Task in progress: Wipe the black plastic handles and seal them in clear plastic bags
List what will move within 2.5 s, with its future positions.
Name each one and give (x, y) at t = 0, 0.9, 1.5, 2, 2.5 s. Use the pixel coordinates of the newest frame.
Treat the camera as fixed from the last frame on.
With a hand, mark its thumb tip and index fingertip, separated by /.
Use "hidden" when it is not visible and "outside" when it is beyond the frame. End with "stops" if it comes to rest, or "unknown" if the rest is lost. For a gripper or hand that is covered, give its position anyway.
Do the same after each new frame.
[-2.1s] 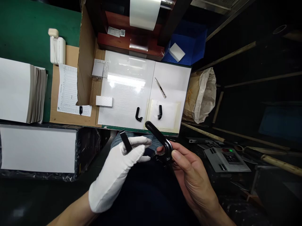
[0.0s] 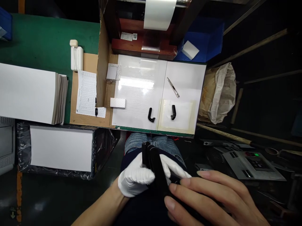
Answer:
black plastic handle: (146, 154) (145, 113) (148, 112) (149, 113) (173, 130)
pair of black plastic handles: (159, 173) (180, 112) (177, 113) stops
black plastic handle: (151, 116) (151, 116) (151, 116) (153, 115) (174, 133)
left hand: (158, 175)/(176, 175) (152, 114)/(148, 115) (153, 113)/(148, 114) (151, 118)/(148, 116) (175, 143)/(175, 137)

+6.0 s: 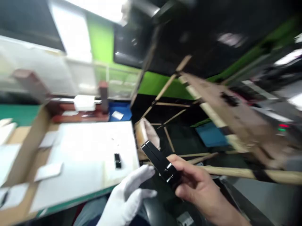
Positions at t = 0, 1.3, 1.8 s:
black plastic handle: (158, 164) (94, 192) (91, 192)
black plastic handle: (162, 161) (97, 187) (94, 188)
right hand: (182, 190)/(168, 172) (102, 194)/(100, 189) (99, 210)/(94, 189)

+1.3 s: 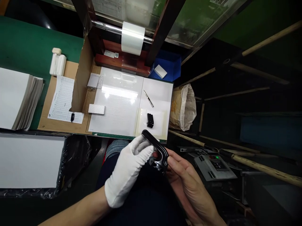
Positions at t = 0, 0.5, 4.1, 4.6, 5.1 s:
black plastic handle: hidden hidden hidden (198, 148) (149, 132)
black plastic handle: hidden hidden hidden (186, 144) (143, 134)
left hand: (158, 144)/(157, 132) (165, 157)/(162, 146) unknown
right hand: (167, 156)/(157, 146) (160, 167)/(163, 150) unknown

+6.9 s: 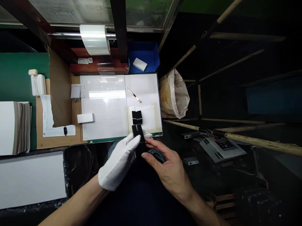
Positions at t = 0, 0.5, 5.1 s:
black plastic handle: (141, 138) (161, 133) hidden
black plastic handle: (135, 135) (125, 142) hidden
left hand: (141, 133)/(146, 130) (127, 133)/(135, 127) (108, 130)/(105, 114)
right hand: (144, 153)/(145, 137) (171, 137)/(162, 130) unknown

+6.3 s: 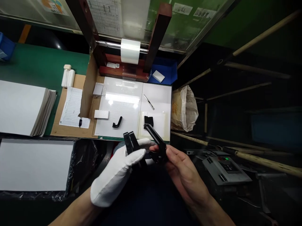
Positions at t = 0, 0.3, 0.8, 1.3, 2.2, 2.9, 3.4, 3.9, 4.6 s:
black plastic handle: (157, 141) (166, 140) (160, 153) (142, 155) (163, 149) (161, 151) (152, 152) (175, 136) (162, 124)
pair of black plastic handles: (133, 146) (133, 147) (137, 150) (133, 153) (142, 150) (145, 153) (142, 152) (137, 144) (117, 122)
left hand: (149, 149)/(155, 140) (143, 148)/(151, 139) (148, 156)/(155, 143) (136, 159)/(154, 146) (155, 158)/(161, 141) (151, 152)/(159, 145) (148, 149)/(153, 148) (142, 142)/(147, 145) (124, 123)/(120, 125)
right hand: (162, 150)/(153, 147) (176, 146)/(163, 148) (167, 170)/(158, 160) (149, 192)/(151, 166) (160, 174)/(157, 161) (156, 171)/(155, 160) (150, 173)/(152, 161) (188, 144)/(175, 142) (162, 127)/(162, 127)

